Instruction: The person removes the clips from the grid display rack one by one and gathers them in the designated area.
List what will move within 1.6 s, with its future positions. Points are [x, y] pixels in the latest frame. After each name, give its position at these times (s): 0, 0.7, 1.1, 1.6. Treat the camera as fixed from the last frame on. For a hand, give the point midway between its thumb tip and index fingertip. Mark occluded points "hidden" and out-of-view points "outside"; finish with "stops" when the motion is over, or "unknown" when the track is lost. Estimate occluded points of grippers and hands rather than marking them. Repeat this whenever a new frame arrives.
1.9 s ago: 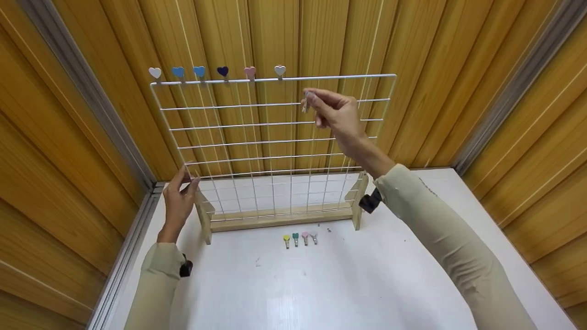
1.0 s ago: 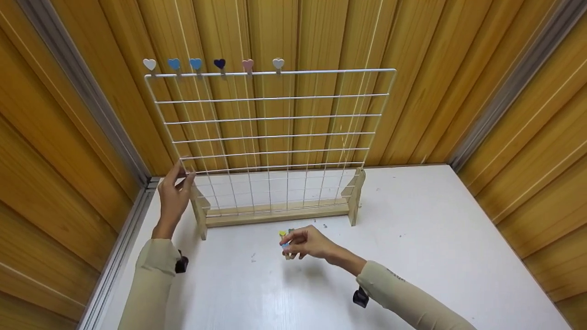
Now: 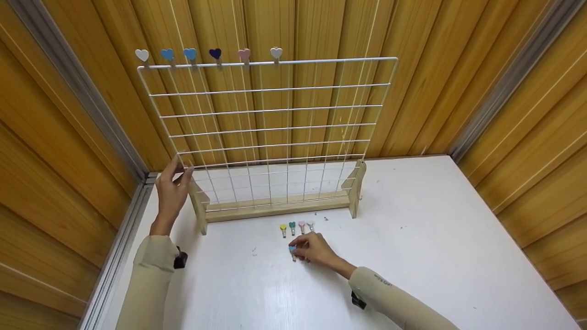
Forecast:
right hand: [296, 252] [288, 247] [291, 232] [294, 164]

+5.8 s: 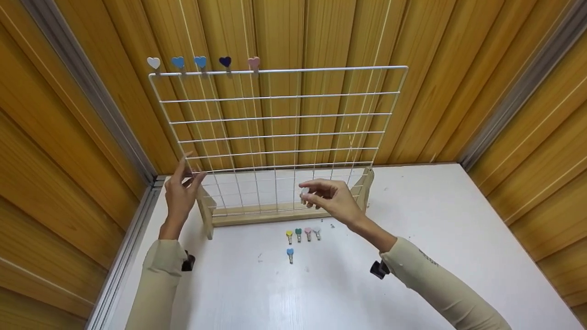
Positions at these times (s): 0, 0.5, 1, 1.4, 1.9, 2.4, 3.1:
white heart clip: [304, 196] [317, 246] [306, 256] [302, 254] stops
right hand: [307, 196] [320, 244] [309, 257] [305, 254] [303, 253] [292, 231] [269, 109]

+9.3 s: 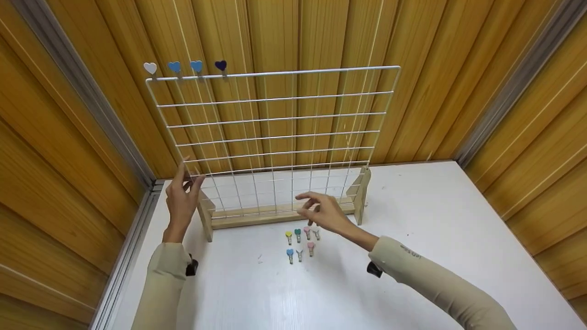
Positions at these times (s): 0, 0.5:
right hand: [301, 209] [266, 128]

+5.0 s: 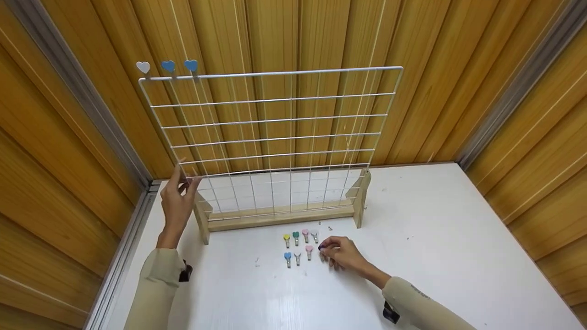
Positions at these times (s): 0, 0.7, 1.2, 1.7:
right hand: [325, 252] [324, 252] [325, 249] [298, 202]

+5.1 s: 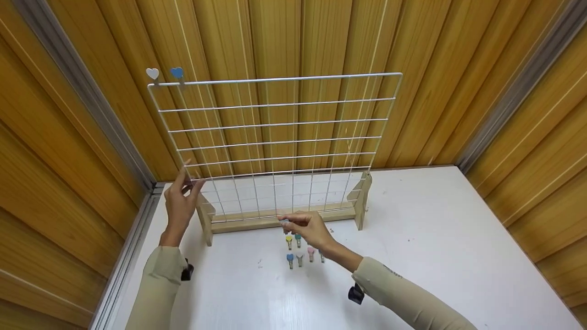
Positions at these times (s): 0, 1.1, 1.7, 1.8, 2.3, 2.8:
light blue heart clip: [285, 225] [292, 279] stops
right hand: [286, 225] [295, 279] [294, 279] [296, 275] [286, 229] [251, 155]

